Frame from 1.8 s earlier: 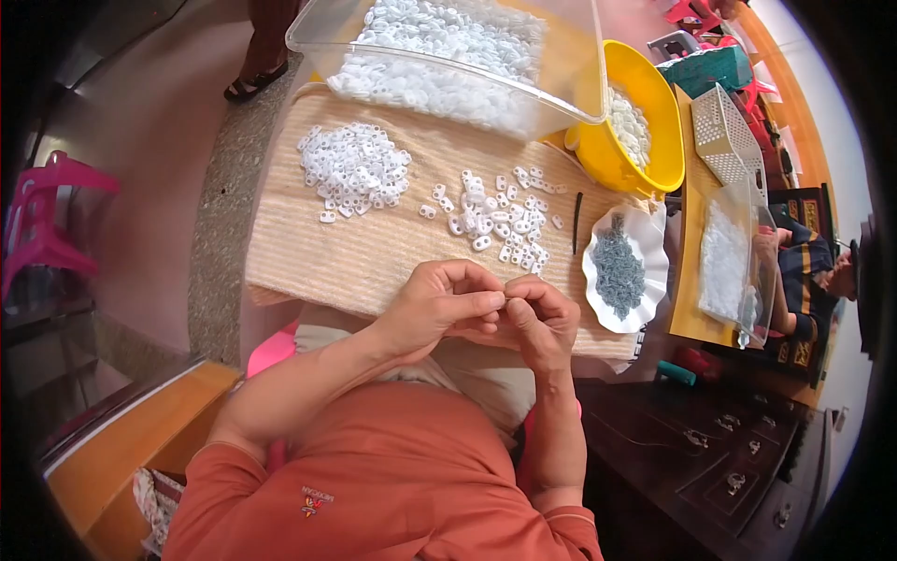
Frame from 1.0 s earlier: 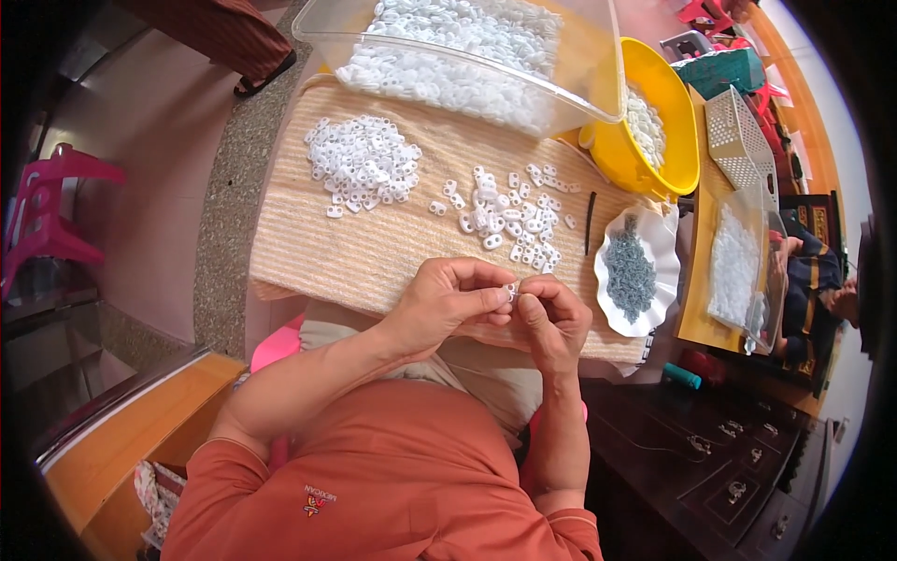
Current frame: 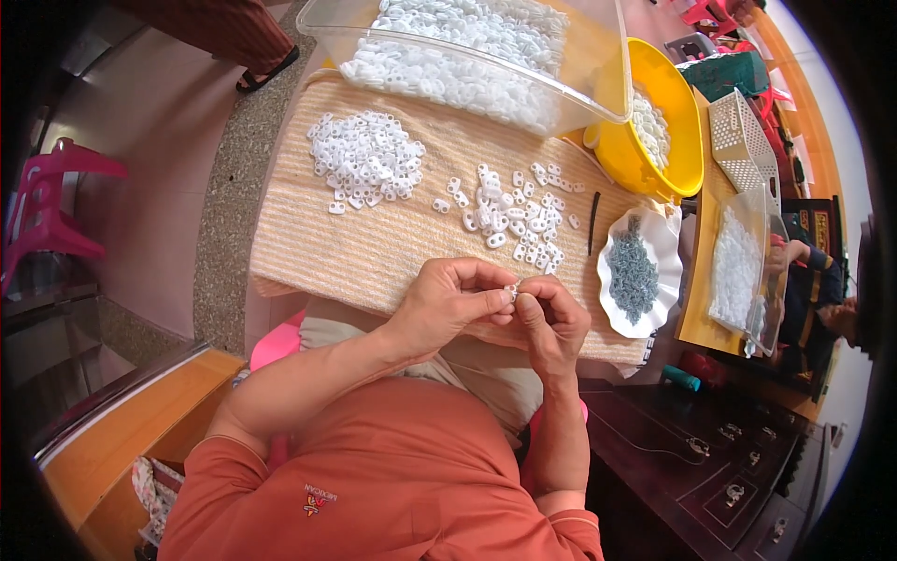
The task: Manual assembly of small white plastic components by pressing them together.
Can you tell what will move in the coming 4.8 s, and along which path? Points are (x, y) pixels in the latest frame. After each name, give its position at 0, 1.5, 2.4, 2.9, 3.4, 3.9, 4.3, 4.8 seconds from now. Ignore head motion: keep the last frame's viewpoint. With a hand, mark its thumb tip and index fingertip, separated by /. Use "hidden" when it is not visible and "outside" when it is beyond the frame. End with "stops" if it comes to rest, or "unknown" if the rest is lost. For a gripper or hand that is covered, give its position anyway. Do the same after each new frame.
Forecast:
small white plastic base piece: (512, 292) (514, 288) (495, 255) (483, 235) (482, 234) (484, 235) (489, 242) (497, 265)
right hand: (513, 305)/(522, 293) (531, 289)/(522, 284) (497, 254)/(514, 241) (491, 254)/(503, 241) (493, 283)/(497, 266) (488, 283)/(487, 269) (517, 270)/(521, 251) (510, 279)/(513, 259)

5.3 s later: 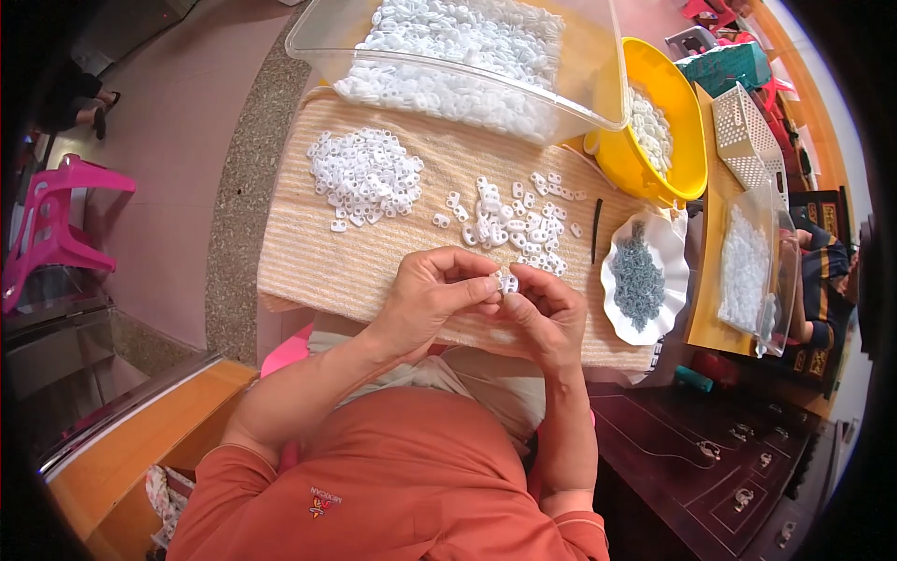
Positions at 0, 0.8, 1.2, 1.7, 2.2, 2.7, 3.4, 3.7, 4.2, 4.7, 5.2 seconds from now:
small white plastic base piece: (498, 279) (502, 285) (503, 288) (503, 292) (509, 297) (511, 303) (511, 304) (520, 311) (691, 159) hidden hidden
white oval plastic cover piece: (509, 283) (524, 283) (521, 287) (515, 290) (517, 295) (518, 302) (514, 304) (523, 311) (691, 159) hidden hidden
left hand: (489, 281)/(492, 270) (494, 288)/(499, 277) (497, 292)/(502, 280) (498, 294)/(504, 281) (499, 296)/(508, 286) (501, 300)/(506, 293) (504, 305)/(502, 304) (506, 307)/(504, 306) (507, 299)/(505, 303) (496, 277)/(492, 279) (501, 278)/(502, 270)
right hand: (507, 301)/(510, 271) (520, 299)/(523, 273) (516, 302)/(522, 273) (515, 304)/(518, 275) (514, 308)/(519, 281) (510, 316)/(515, 284) (502, 318)/(507, 286) (506, 322)/(511, 304) (691, 171)/(700, 164) (526, 276)/(530, 262) (534, 277)/(536, 272)

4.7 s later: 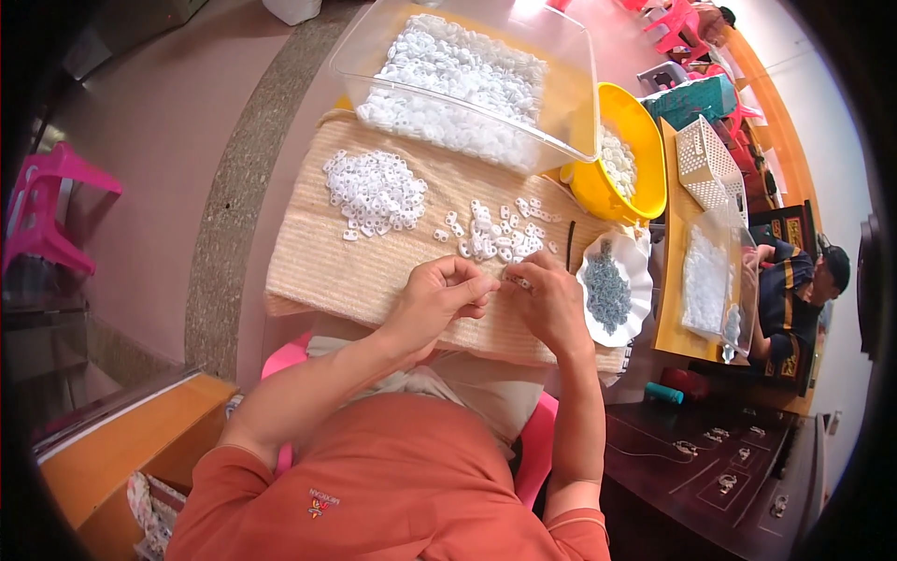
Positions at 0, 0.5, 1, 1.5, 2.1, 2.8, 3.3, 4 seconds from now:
small white plastic base piece: (523, 283) (514, 290) (504, 298) (508, 308) hidden hidden hidden hidden
left hand: (489, 283)/(485, 285) (493, 285)/(492, 279) (496, 301)/(500, 292) (501, 311)/(510, 299) (497, 310)/(503, 302) (496, 312)/(503, 304) unknown
right hand: (511, 286)/(514, 274) (518, 286)/(520, 282) (510, 301)/(507, 298) (549, 311)/(553, 307) (574, 297)/(592, 283) (579, 302)/(586, 295) (585, 304)/(588, 302) (599, 306)/(605, 301)

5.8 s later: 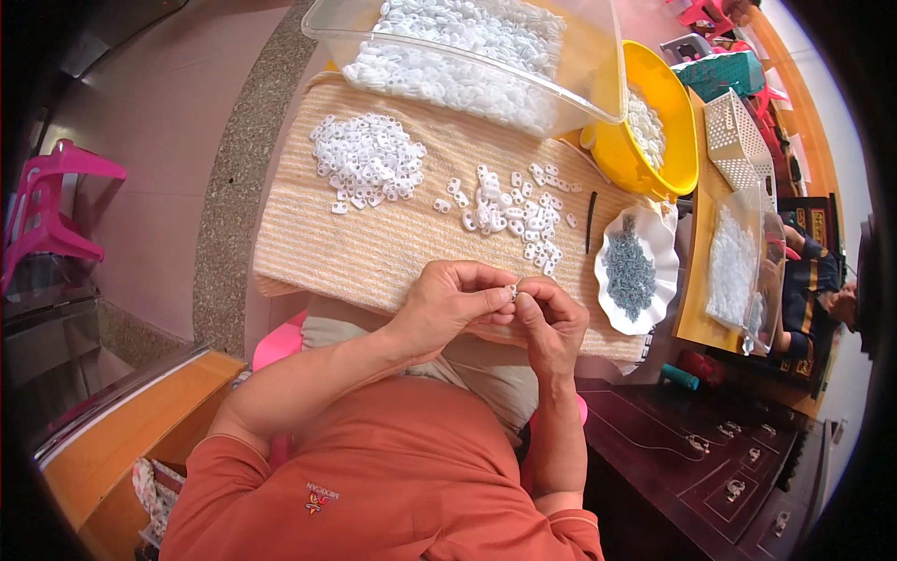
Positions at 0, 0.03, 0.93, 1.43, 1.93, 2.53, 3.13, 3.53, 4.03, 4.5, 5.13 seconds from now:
small white plastic base piece: (512, 292) (511, 292) (512, 291) (507, 278) (479, 231) (481, 232) (490, 244) (494, 252) (491, 247) (495, 252) (496, 261)
white oval plastic cover piece: hidden hidden hidden hidden hidden hidden (517, 257) (507, 266) (498, 261) (502, 269) (518, 264)
left hand: (507, 293)/(514, 284) (507, 294)/(514, 285) (507, 293)/(514, 284) (500, 280)/(508, 272) (469, 234)/(475, 223) (472, 236)/(476, 224) (479, 248)/(484, 237) (484, 257)/(491, 244) (478, 251)/(486, 239) (481, 256)/(489, 243) (487, 260)/(493, 247)
right hand: (515, 302)/(521, 292) (516, 302)/(521, 293) (517, 297)/(512, 290) (536, 280)/(536, 268) (495, 243)/(498, 214) (522, 249)/(524, 236) (515, 267)/(518, 247) (498, 287)/(509, 258) (491, 303)/(504, 269) (500, 283)/(503, 258) (514, 278)/(518, 252)

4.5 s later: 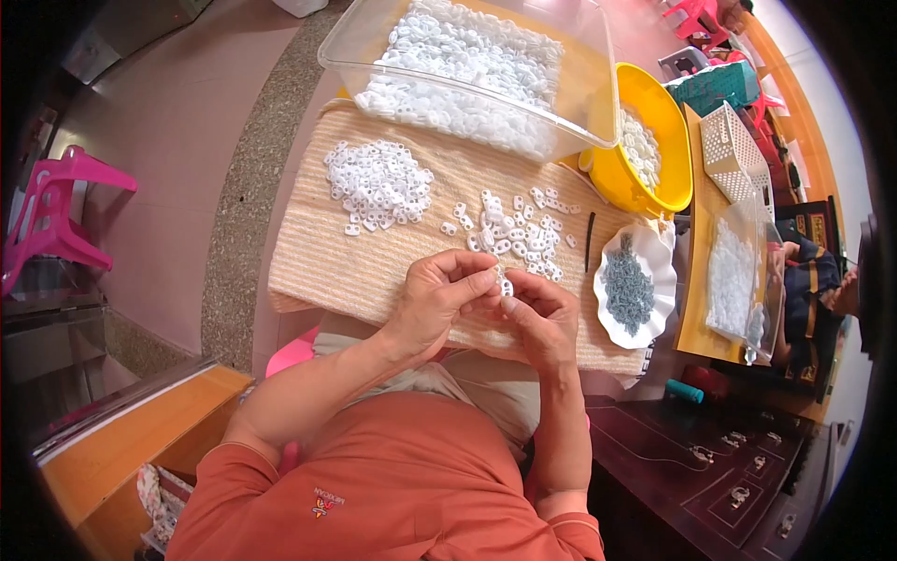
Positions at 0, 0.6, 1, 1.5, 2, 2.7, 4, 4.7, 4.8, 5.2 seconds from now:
small white plastic base piece: (499, 272) (499, 280) (501, 282) (503, 285) (505, 289) (506, 293) (513, 309) (521, 309) (523, 307) (671, 181)
white oval plastic cover piece: (506, 288) (520, 283) (522, 283) (522, 286) (518, 288) (515, 293) (518, 309) (524, 310) (526, 307) (671, 181)
left hand: (486, 275)/(493, 264) (491, 279)/(497, 267) (494, 284)/(499, 272) (495, 282)/(500, 275) (497, 288)/(504, 279) (500, 291)/(506, 284) (506, 305)/(503, 304) (507, 304)/(506, 306) (506, 299)/(507, 303) (503, 289)/(504, 293)
right hand: (504, 301)/(507, 277) (517, 296)/(521, 271) (519, 296)/(524, 270) (517, 299)/(520, 275) (518, 302)/(520, 276) (515, 304)/(517, 278) (507, 323)/(512, 291) (505, 324)/(513, 308) (510, 319)/(519, 303) (677, 190)/(684, 177)

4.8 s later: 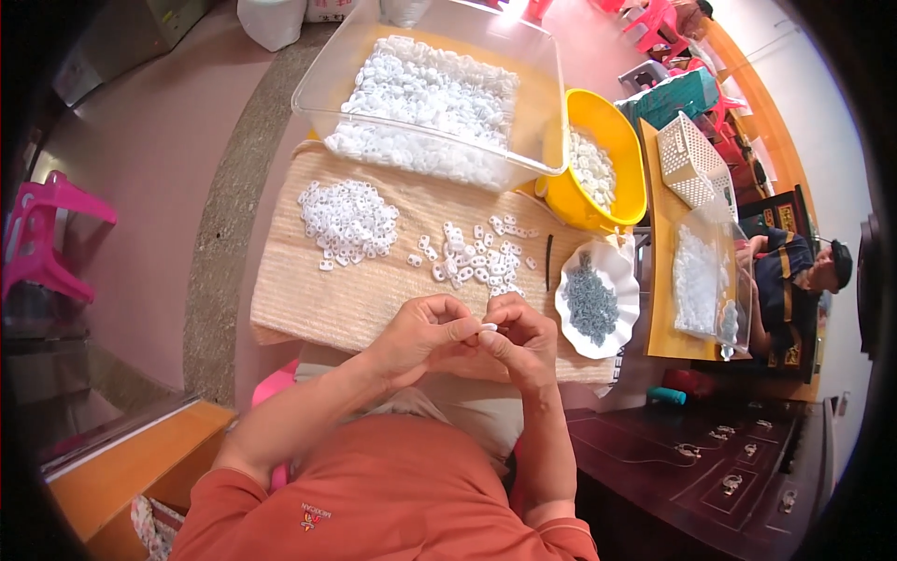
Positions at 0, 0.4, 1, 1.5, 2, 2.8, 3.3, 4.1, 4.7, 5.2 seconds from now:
small white plastic base piece: (488, 327) (621, 196) hidden hidden hidden hidden hidden hidden hidden hidden
white oval plastic cover piece: (491, 327) (621, 196) hidden hidden hidden hidden hidden hidden hidden hidden
left hand: (471, 320)/(472, 324) (468, 312)/(469, 316) (449, 291)/(450, 294) (435, 273)/(436, 280) (435, 275)/(437, 280) (456, 291)/(458, 292) (459, 299)/(464, 300) (462, 303)/(465, 296) (464, 313)/(467, 306) (464, 313)/(467, 306)
right hand: (477, 339)/(484, 324) (627, 204)/(634, 191) (486, 284)/(488, 268) (490, 292)/(493, 278) (461, 288)/(471, 284) (461, 304)/(463, 301) (467, 318)/(470, 311) (571, 342)/(581, 333) (560, 335)/(578, 319) (555, 311)/(569, 302)

